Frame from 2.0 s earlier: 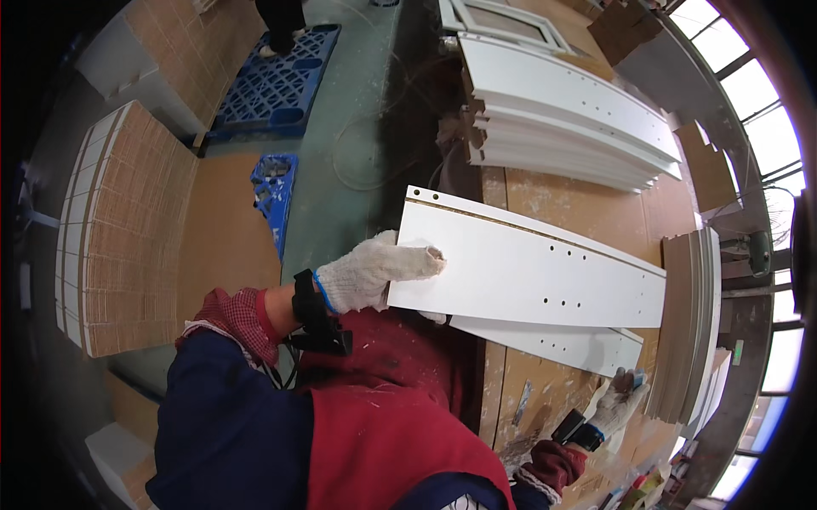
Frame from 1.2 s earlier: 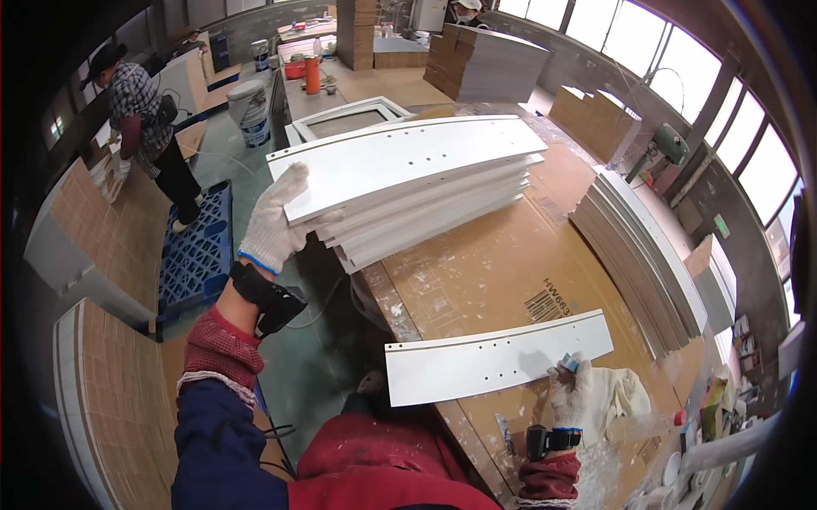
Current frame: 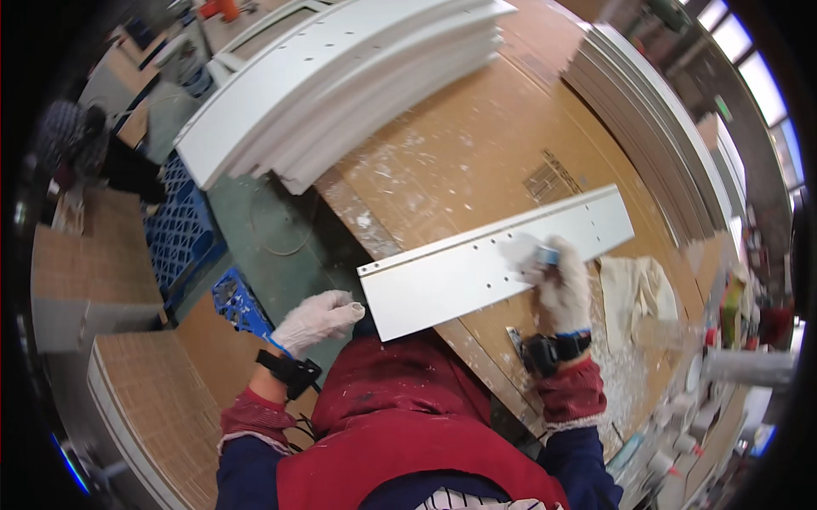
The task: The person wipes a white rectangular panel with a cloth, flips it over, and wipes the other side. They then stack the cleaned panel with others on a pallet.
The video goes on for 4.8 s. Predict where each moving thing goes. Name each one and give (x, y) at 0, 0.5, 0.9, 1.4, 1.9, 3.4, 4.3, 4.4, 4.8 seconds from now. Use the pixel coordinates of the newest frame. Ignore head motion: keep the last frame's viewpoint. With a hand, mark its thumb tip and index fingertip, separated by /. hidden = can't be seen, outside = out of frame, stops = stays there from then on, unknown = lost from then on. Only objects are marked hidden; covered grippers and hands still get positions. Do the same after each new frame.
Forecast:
white panel with drilled holes: (498, 261) (448, 277) (423, 284) (427, 278) (435, 277) (433, 279) (454, 270) (453, 271) (460, 260)
small blue sanding block: (546, 256) (538, 267) (622, 286) stops
metal scraper blade: (516, 342) (516, 342) (516, 342) (515, 345) (497, 342) (587, 175) (540, 172) (508, 181) hidden
left hand: (359, 308)/(355, 313) (307, 307)/(313, 300) (290, 313)/(294, 310) (296, 327)/(305, 329) (310, 329)/(316, 329) (302, 336)/(309, 336) (349, 325)/(352, 323) (349, 324)/(353, 323) (359, 330)/(363, 331)
right hand: (564, 246)/(551, 243) (555, 272)/(545, 260) (627, 291)/(626, 285) (507, 361)/(527, 337) (498, 353)/(504, 353) (586, 183)/(581, 179) (543, 174)/(547, 173) (512, 186)/(515, 182) (338, 275)/(338, 269)

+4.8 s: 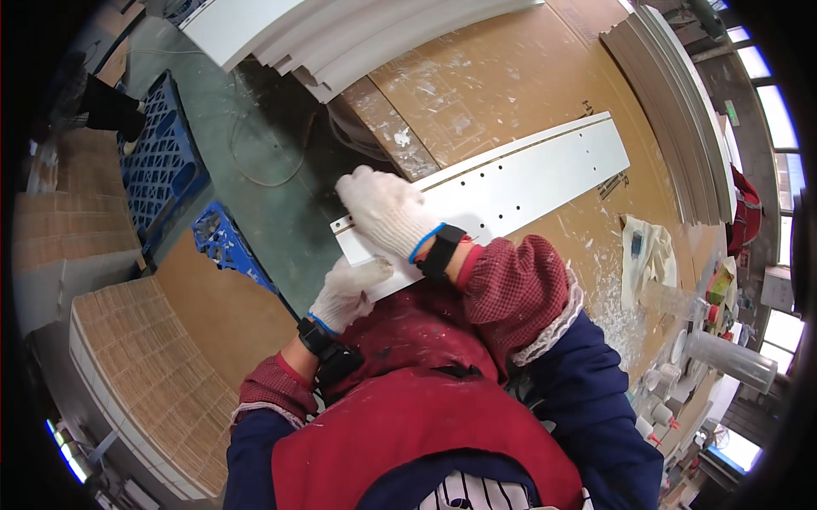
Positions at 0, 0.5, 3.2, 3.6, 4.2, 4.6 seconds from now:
white panel with drilled holes: (495, 194) (477, 200) (489, 183) (465, 186) (437, 201) (440, 202)
metal scraper blade: hidden hidden hidden (444, 227) (626, 165) (623, 165)
left hand: (382, 266)/(385, 268) (400, 265)/(410, 246) (349, 241)/(350, 250) (323, 250)/(320, 259) (292, 260)/(295, 263) (289, 263)/(291, 259)
right hand: (357, 203)/(356, 196) (476, 152)/(479, 144) (377, 305)/(379, 294) (461, 245)/(457, 237) (629, 167)/(627, 168) (624, 165)/(623, 167)

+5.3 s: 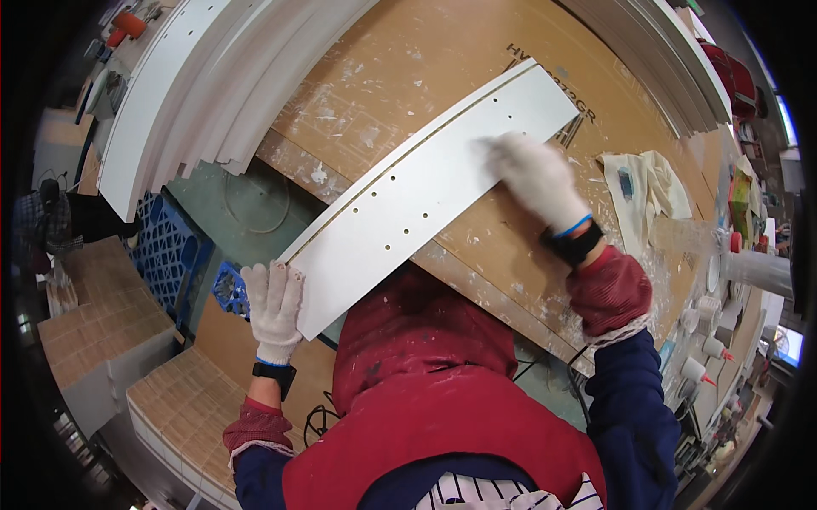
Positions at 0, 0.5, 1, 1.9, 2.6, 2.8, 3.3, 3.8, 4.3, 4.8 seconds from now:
white panel with drilled holes: (402, 204) (406, 200) (396, 185) (409, 183) (426, 195) (430, 188) (431, 174) (408, 182) (410, 177) (413, 176)
metal scraper blade: (483, 144) (485, 174) (486, 210) (516, 61) (547, 37) (517, 28) (425, 93) (417, 88) hidden hidden
left hand: (297, 290)/(296, 272) (303, 291)/(298, 270) (322, 324)/(325, 315) (328, 319)/(331, 300) (301, 322)/(300, 304) (308, 315)/(308, 299) (342, 282)/(347, 277) (338, 289)/(348, 259) (353, 296)/(347, 262) (274, 267)/(340, 243)
right hand: (501, 155)/(502, 150) (411, 335)/(407, 329) (487, 231)/(485, 222) (525, 68)/(527, 72) (547, 44)/(549, 47) (529, 35)/(534, 37) (447, 105)/(442, 100) (432, 109)/(433, 107) (298, 291)/(289, 283) (406, 192)/(421, 193)

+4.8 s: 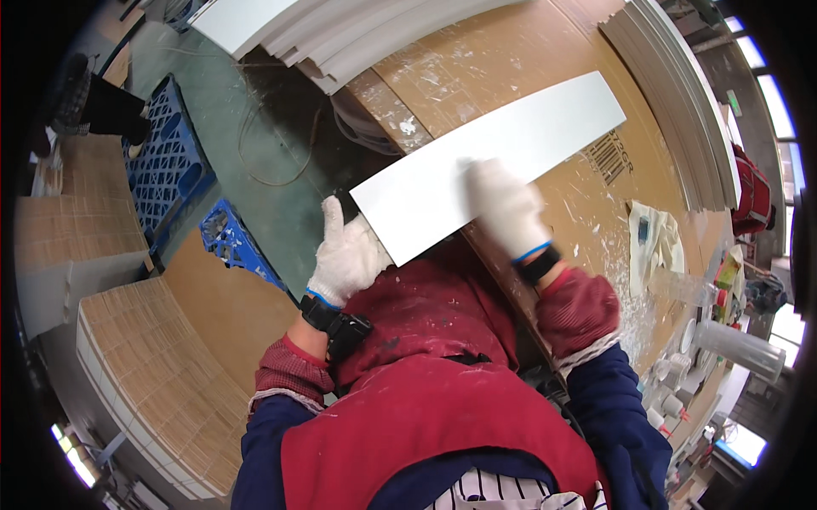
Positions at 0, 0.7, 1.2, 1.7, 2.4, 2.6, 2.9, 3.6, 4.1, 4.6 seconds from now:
white panel with drilled holes: (492, 159) (498, 149) (467, 154) (463, 158) (459, 161) (455, 161) (454, 156) (467, 162) (463, 170) (473, 172)
clear plastic bottle with red cap: (684, 288) (684, 288) (681, 290) (683, 233) (635, 168) (655, 190) (691, 277) (696, 296) stops
cream wiping cloth: (655, 245) (655, 245) (655, 245) (655, 245) (655, 245) (655, 245) (655, 245) (647, 242) (712, 211) (472, 177)
left hand: (322, 199)/(395, 199) (391, 220)/(403, 220) (350, 241)/(360, 237) (340, 245)/(347, 237) (340, 255)/(344, 243) (337, 253)/(342, 247) (335, 252)/(338, 249) (339, 252)/(344, 243) (346, 258)/(353, 249) (343, 270)/(349, 257)
right hand: (478, 173)/(489, 178) (579, 237)/(579, 230) (681, 294)/(681, 310) (656, 232)/(689, 220) (631, 183)/(641, 165) (639, 206)/(669, 184) (681, 262)/(702, 276) (648, 230)/(666, 220) (712, 195)/(716, 196) (455, 197)/(445, 178)

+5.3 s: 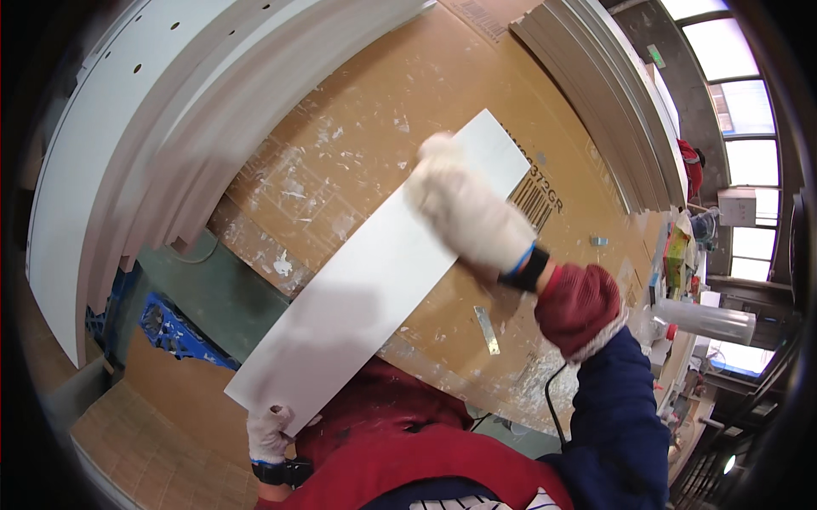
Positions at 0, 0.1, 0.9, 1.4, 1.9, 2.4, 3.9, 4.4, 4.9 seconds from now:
white panel with drilled holes: (379, 274) (381, 266) (381, 275) (377, 258) (367, 280) (356, 271) (377, 282) (353, 275) (341, 270)
clear plastic bottle with red cap: (645, 325) (645, 325) (645, 325) (645, 325) (645, 325) (645, 325) (645, 325) (645, 325) (628, 314)
cream wiping cloth: (437, 172) (497, 158) (443, 160) (316, 297) (474, 220) (378, 215) (499, 172) (565, 175) (565, 175)
left hand: (282, 405)/(286, 386) (281, 402)/(285, 383) (292, 403)/(292, 384) (262, 376)/(278, 349) (274, 381)/(281, 342) (234, 375)/(266, 343) (273, 419)/(266, 417) (265, 412)/(263, 402) (264, 422)/(263, 404)
right hand: (444, 196)/(441, 178) (491, 141)/(489, 129) (466, 188)/(462, 173) (319, 332)/(313, 322) (455, 168)/(459, 152) (366, 229)/(360, 219) (499, 142)/(510, 139) (590, 223)/(611, 208) (623, 296)/(644, 308)

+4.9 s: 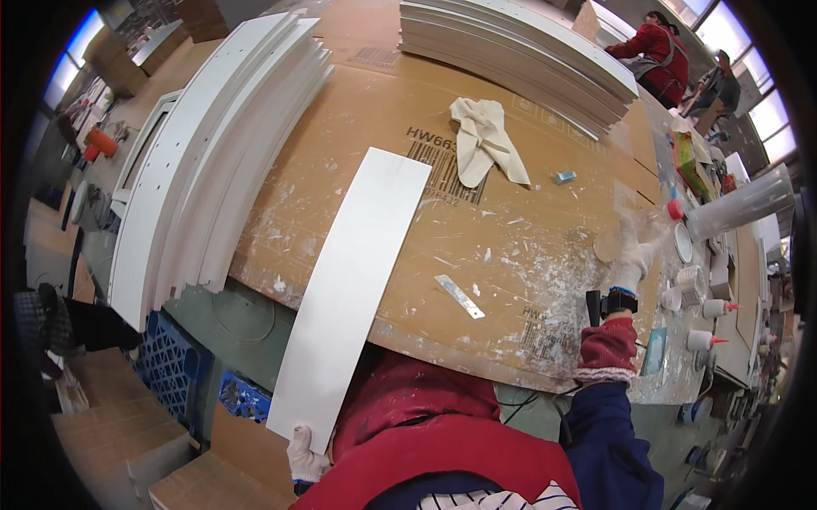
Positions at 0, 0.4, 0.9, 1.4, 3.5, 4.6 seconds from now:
white panel with drilled holes: (345, 293) (336, 303) (341, 304) (343, 302) (405, 321) (398, 325)
clear plastic bottle with red cap: (634, 232) (507, 202) (464, 184) (593, 192) (454, 184) (454, 184)
cream wiping cloth: (484, 138) (484, 138) (484, 138) (484, 138) (398, 190) (384, 196)
left hand: (302, 429)/(305, 418) (306, 438)/(308, 426) (308, 440)/(307, 432) (307, 439)/(308, 429) (343, 462)/(343, 466) (336, 456)/(337, 459)
right hand: (623, 217)/(657, 220) (511, 210)/(516, 169) (485, 185)/(479, 160) (578, 185)/(613, 163) (397, 167)/(400, 168) (381, 182)/(384, 183)

